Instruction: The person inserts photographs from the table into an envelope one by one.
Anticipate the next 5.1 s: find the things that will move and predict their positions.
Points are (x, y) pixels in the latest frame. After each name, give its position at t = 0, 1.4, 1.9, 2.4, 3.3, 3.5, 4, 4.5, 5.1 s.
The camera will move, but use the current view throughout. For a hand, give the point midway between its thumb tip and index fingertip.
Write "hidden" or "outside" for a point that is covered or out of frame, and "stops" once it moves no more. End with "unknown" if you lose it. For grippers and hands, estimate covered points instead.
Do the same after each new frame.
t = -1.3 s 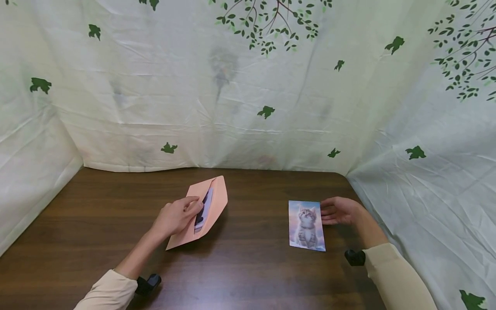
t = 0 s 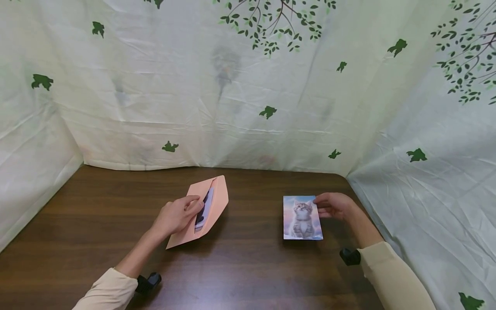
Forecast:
kitten photograph: (301, 218) (263, 195) (245, 196) (228, 202) (213, 205) (211, 206) (207, 209) (206, 213) (204, 212)
right hand: (306, 200) (271, 178) (253, 179) (236, 184) (219, 187) (217, 188) (211, 189) (207, 194) (204, 194)

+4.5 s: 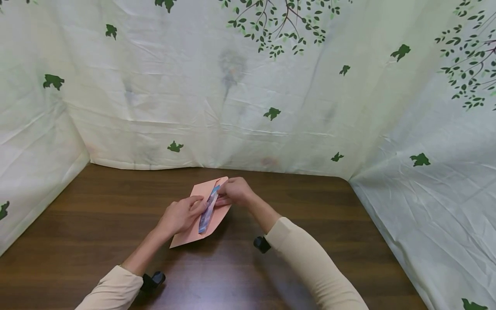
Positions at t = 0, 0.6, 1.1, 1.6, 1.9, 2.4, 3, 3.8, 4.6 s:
kitten photograph: (208, 210) (207, 209) (206, 209) (207, 209) (207, 209) (206, 209) (206, 208) (197, 208) (203, 208)
pink envelope: (200, 214) (199, 212) (199, 211) (199, 212) (199, 212) (200, 211) (201, 209) (191, 207) (198, 208)
left hand: (198, 200) (197, 198) (196, 198) (197, 198) (197, 199) (198, 197) (198, 197) (187, 196) (193, 197)
right hand: (210, 191) (208, 192) (206, 192) (206, 192) (206, 192) (210, 190) (244, 185) (275, 194) (281, 197)

